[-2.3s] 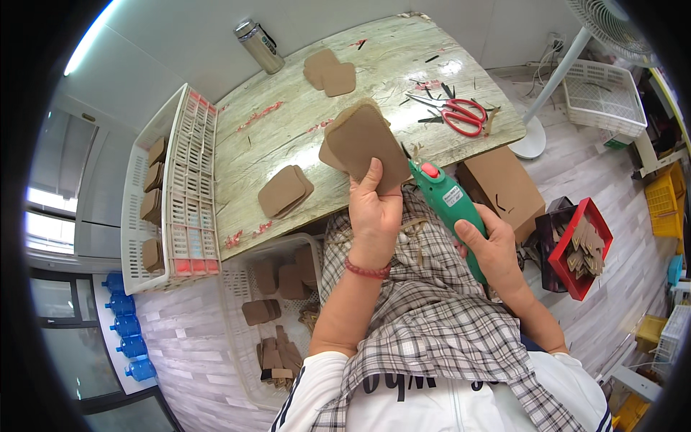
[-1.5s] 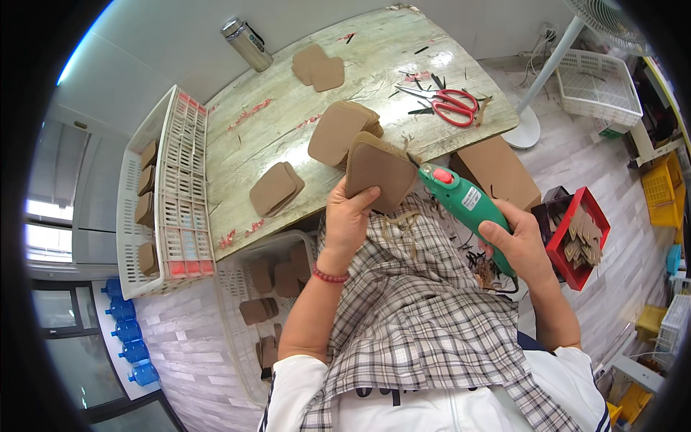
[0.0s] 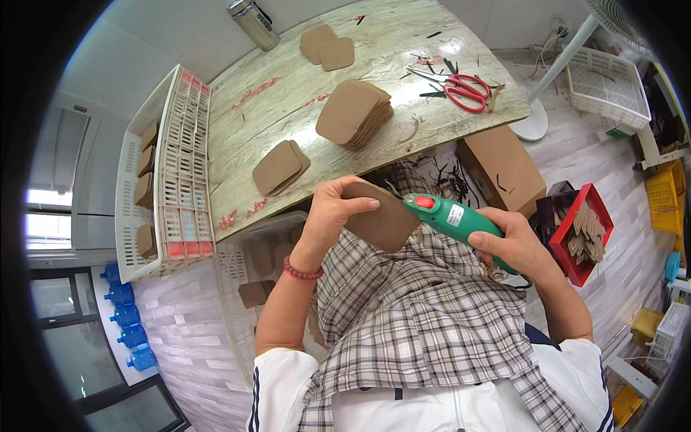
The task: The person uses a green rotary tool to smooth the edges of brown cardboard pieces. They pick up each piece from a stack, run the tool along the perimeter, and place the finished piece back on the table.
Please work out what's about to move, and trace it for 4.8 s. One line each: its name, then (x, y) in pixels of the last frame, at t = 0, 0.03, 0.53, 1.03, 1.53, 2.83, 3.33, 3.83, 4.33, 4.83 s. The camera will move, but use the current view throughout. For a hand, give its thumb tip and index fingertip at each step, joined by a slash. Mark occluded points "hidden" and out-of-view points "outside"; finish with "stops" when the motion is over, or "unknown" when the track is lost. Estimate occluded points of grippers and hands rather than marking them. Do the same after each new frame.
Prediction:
green rotary tool: (456, 220) (455, 220) (436, 210) (441, 223) (425, 197) (453, 190) (455, 182) (464, 163) (478, 192) (463, 195)
brown cardboard piece: (381, 217) (382, 218) (378, 228) (351, 218) (296, 181) (276, 169) stops
brown cardboard piece: (348, 110) (348, 110) (348, 110) (348, 110) (348, 110) (335, 112) (362, 119) (395, 138) (389, 156) (401, 191)
left hand: (376, 204)/(375, 192) (377, 205)/(377, 193) (372, 214)/(368, 200) (344, 205)/(338, 194) (280, 173)/(279, 166) (342, 126)/(328, 114) (368, 133)/(357, 117) (402, 154)/(391, 134) (379, 170)/(378, 146) (388, 201)/(392, 179)
right hand: (470, 239)/(465, 227) (469, 239)/(464, 227) (449, 228)/(444, 218) (455, 241)/(453, 229) (434, 214)/(432, 207) (461, 209)/(458, 202) (462, 200)/(456, 193) (472, 179)/(465, 177) (491, 210)/(485, 199) (475, 213)/(470, 206)

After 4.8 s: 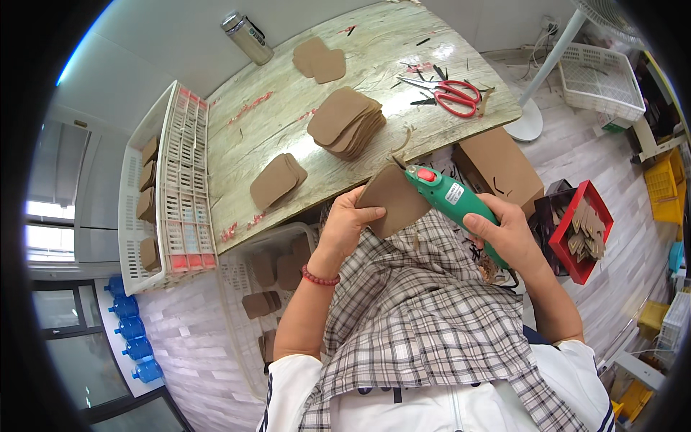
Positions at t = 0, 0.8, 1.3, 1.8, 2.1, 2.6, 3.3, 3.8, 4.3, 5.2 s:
green rotary tool: (455, 201) (452, 223) (433, 225) (426, 205) (444, 208) (450, 203) (441, 189) (452, 167) (473, 193) (462, 215)
brown cardboard piece: (393, 200) (358, 216) (366, 235) (262, 186) (268, 183) stops
brown cardboard piece: (337, 116) (337, 116) (337, 116) (337, 116) (337, 116) (331, 110) (345, 127) (381, 141) (378, 162) (361, 206)
left hand: (382, 209)/(385, 188) (352, 202)/(350, 191) (368, 225)/(370, 209) (262, 183)/(254, 167) (307, 139)/(289, 124) (327, 128)/(316, 122) (348, 142)/(343, 125) (386, 157)/(377, 138) (372, 175)/(366, 150) (350, 202)/(344, 191)
right hand: (466, 218)/(462, 211) (466, 236)/(459, 231) (447, 240)/(443, 230) (436, 218)/(433, 216) (453, 222)/(450, 218) (459, 219)/(455, 215) (447, 208)/(444, 198) (459, 186)/(454, 180) (486, 212)/(479, 201) (476, 231)/(470, 227)

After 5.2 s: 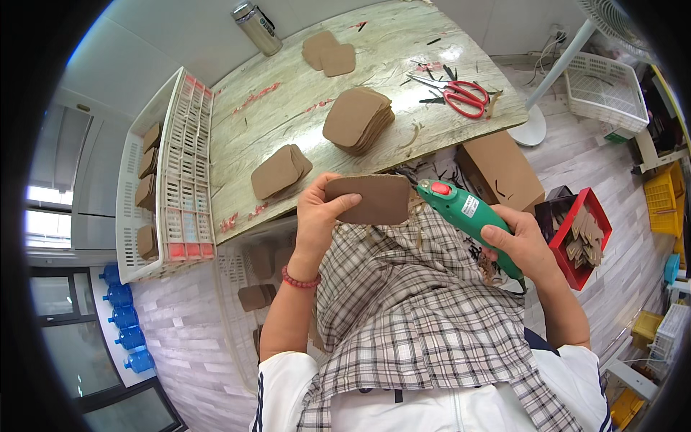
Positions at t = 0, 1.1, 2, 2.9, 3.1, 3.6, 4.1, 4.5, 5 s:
green rotary tool: (469, 214) (446, 223) (455, 205) (446, 188) (445, 186) (453, 168) (474, 187) (470, 204) (469, 205)
brown cardboard piece: (369, 200) (383, 229) (274, 174) stops
brown cardboard piece: (352, 117) (352, 117) (352, 117) (342, 120) (353, 123) (388, 138) (387, 154) (393, 177) (383, 194)
left hand: (357, 195)/(351, 183) (379, 219)/(383, 207) (346, 128)/(323, 114) (342, 133)/(332, 119) (351, 135)/(343, 121) (392, 150)/(382, 132) (380, 166)/(375, 143) (383, 186)/(385, 162) (372, 193)/(368, 181)
right hand: (482, 230)/(476, 226) (459, 238)/(454, 229) (465, 221)/(461, 218) (452, 206)/(449, 197) (450, 205)/(447, 196) (459, 186)/(455, 181) (486, 206)/(480, 200) (480, 226)/(478, 209) (480, 222)/(475, 220)

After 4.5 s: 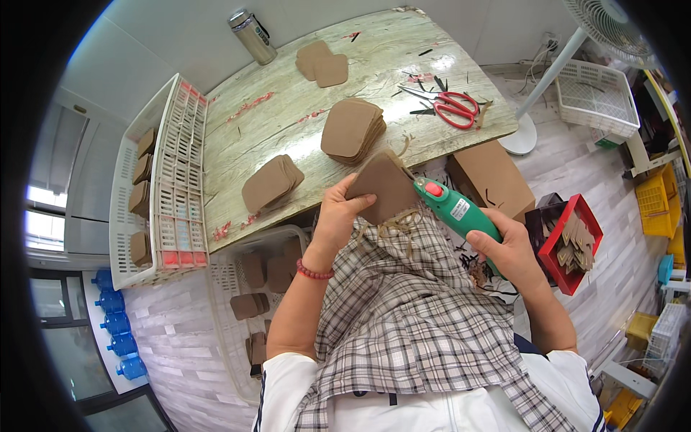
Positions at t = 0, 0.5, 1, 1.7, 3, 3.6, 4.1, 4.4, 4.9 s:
green rotary tool: (459, 214) (457, 215) (448, 227) (421, 220) (442, 216) (446, 214) (445, 202) stops
brown cardboard piece: (383, 188) (373, 205) (363, 215) (380, 237) (266, 182) stops
brown cardboard piece: (349, 126) (349, 126) (349, 126) (349, 126) (339, 125) (354, 124) (349, 130) (352, 128) (365, 128)
left hand: (374, 197)/(376, 173) (363, 204)/(359, 192) (356, 202)/(354, 191) (374, 225)/(377, 203) (334, 143)/(315, 133) (346, 137)/(331, 135) (350, 145)/(340, 130) (348, 144)/(347, 130) (361, 145)/(362, 131)
right hand: (469, 236)/(467, 219) (469, 232)/(464, 230) (464, 241)/(460, 238) (432, 235)/(429, 229) (445, 230)/(445, 231) (450, 230)/(449, 224) (448, 220)/(447, 211) stops

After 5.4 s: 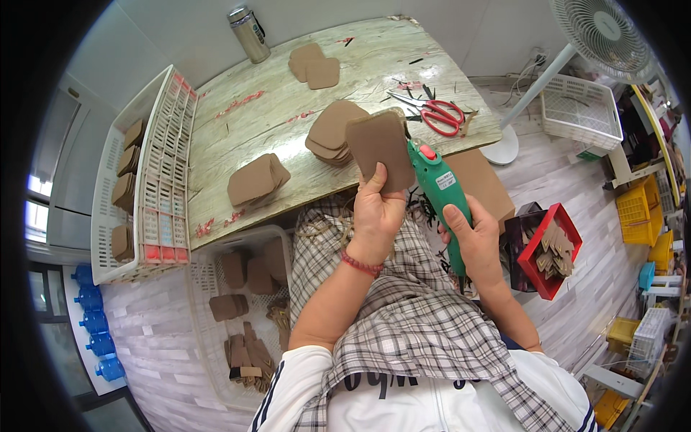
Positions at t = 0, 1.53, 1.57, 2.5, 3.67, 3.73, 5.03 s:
green rotary tool: (444, 189) (443, 219) (443, 220) (425, 234) (429, 220) (430, 219) (424, 196)
brown cardboard piece: (380, 151) (374, 204) (372, 206) (362, 230) (251, 180) stops
brown cardboard piece: (335, 124) (335, 124) (335, 124) (335, 124) (335, 124) (335, 124) (347, 143)
left hand: (380, 164)/(375, 146) (360, 210)/(365, 195) (358, 210)/(363, 196) (357, 221)/(358, 208) (334, 132)/(315, 115) (336, 134)/(316, 114) (348, 150)/(341, 136)
right hand: (445, 207)/(442, 200) (451, 235)/(447, 228) (452, 236)/(447, 230) (436, 248)/(433, 243) (436, 232)/(434, 230) (437, 234)/(435, 231) (429, 212)/(424, 209)

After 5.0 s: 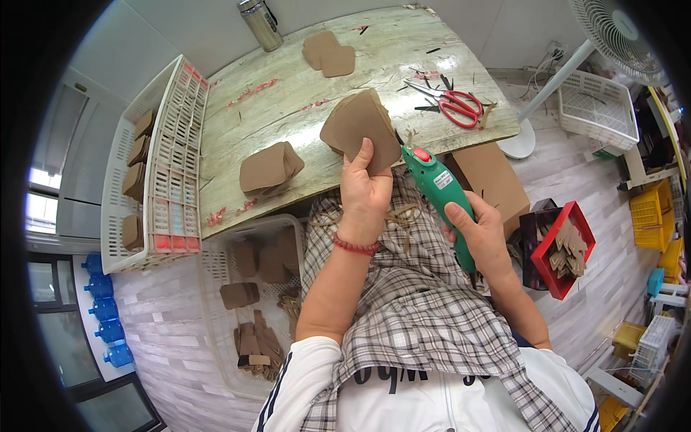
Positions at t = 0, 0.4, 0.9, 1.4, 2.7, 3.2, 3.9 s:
green rotary tool: (443, 189) (452, 177) (465, 200) (456, 210) (439, 228) (409, 219) (441, 211)
brown cardboard piece: (364, 132) (389, 148) (380, 168) (389, 191) (375, 222) (367, 235) (265, 168)
left hand: (364, 139)/(357, 125) (390, 158)/(380, 141) (377, 178)/(375, 155) (382, 202)/(385, 178) (374, 215)/(372, 203) (367, 229)/(370, 208) (336, 126)/(316, 114)
right hand: (447, 206)/(441, 202) (456, 193)/(451, 193) (477, 219)/(471, 214) (464, 229)/(461, 217) (453, 244)/(449, 235) (421, 236)/(419, 225) (449, 226)/(446, 222)

